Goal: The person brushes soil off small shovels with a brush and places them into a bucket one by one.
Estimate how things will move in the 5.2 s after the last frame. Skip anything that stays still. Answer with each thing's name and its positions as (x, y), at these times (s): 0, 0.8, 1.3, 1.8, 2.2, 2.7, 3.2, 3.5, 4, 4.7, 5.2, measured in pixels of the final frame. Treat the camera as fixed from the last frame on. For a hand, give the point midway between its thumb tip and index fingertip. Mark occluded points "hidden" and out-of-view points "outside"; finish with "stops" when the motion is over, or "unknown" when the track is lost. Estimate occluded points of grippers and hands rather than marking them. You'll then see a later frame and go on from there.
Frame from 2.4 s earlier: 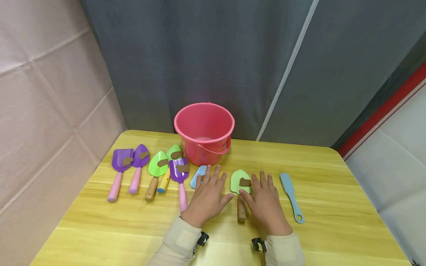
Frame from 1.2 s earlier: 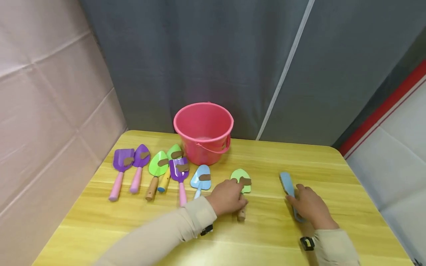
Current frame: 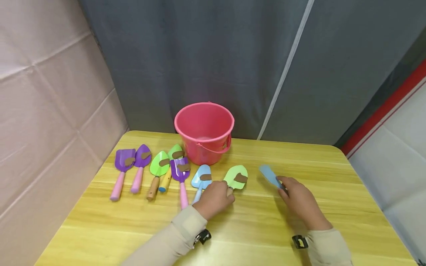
light green shovel with wooden handle: (234, 182) (235, 193) (233, 187) (233, 189) (231, 190) (232, 190) (231, 187) (231, 191) (230, 189) stops
blue brush: (274, 180) (248, 183) (250, 183) (246, 185) (243, 182) (246, 174) (254, 172) (238, 188) (246, 177) stops
left hand: (227, 199) (227, 206) (224, 201) (223, 205) (221, 206) (221, 208) (220, 204) stops
right hand: (279, 185) (255, 189) (258, 190) (252, 190) (250, 187) (252, 181) (258, 180) (245, 192) (252, 186) stops

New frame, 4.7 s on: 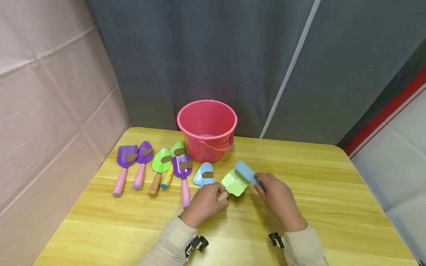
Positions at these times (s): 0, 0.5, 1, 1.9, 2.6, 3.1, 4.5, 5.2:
light green shovel with wooden handle: (232, 186) (233, 185) (232, 187) (232, 188) (233, 189) (232, 187) (227, 180) (232, 188)
blue brush: (249, 175) (251, 174) (250, 177) (242, 182) (239, 185) (242, 181) (271, 170) (238, 181)
right hand: (255, 184) (256, 183) (255, 185) (251, 188) (249, 189) (252, 186) (276, 178) (245, 188)

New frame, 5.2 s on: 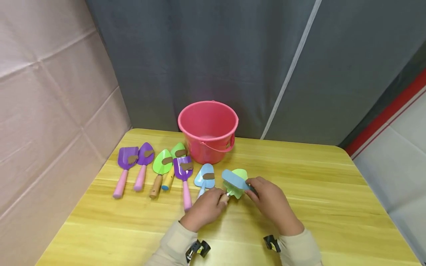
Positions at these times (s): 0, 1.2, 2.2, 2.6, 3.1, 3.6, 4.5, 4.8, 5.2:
blue brush: (239, 183) (262, 172) (254, 176) (237, 185) (256, 176) (244, 181) (255, 176) (240, 185) (255, 175)
right hand: (246, 190) (266, 181) (260, 184) (245, 191) (261, 185) (251, 189) (259, 186) (249, 189) (259, 185)

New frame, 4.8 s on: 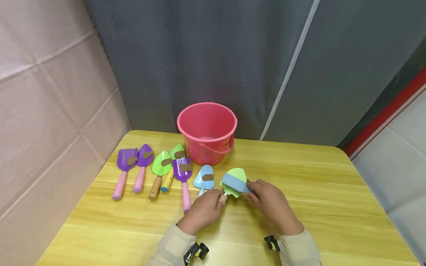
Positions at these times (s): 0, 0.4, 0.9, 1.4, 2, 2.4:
blue brush: (239, 185) (254, 176) (253, 177) (247, 179) (250, 177) (240, 187)
right hand: (248, 190) (258, 186) (258, 186) (253, 188) (255, 187) (250, 191)

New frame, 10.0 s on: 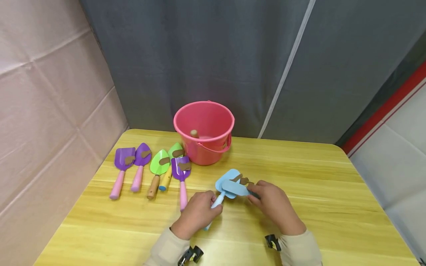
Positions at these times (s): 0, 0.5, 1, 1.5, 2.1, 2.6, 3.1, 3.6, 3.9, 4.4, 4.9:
blue brush: (239, 190) (244, 181) (237, 191) (247, 179) (240, 190) (243, 183) (241, 184) (254, 175) (240, 183) (250, 174) (243, 180)
right hand: (248, 195) (253, 188) (248, 194) (255, 187) (249, 196) (251, 189) (250, 189) (260, 184) (249, 190) (253, 185) (250, 188)

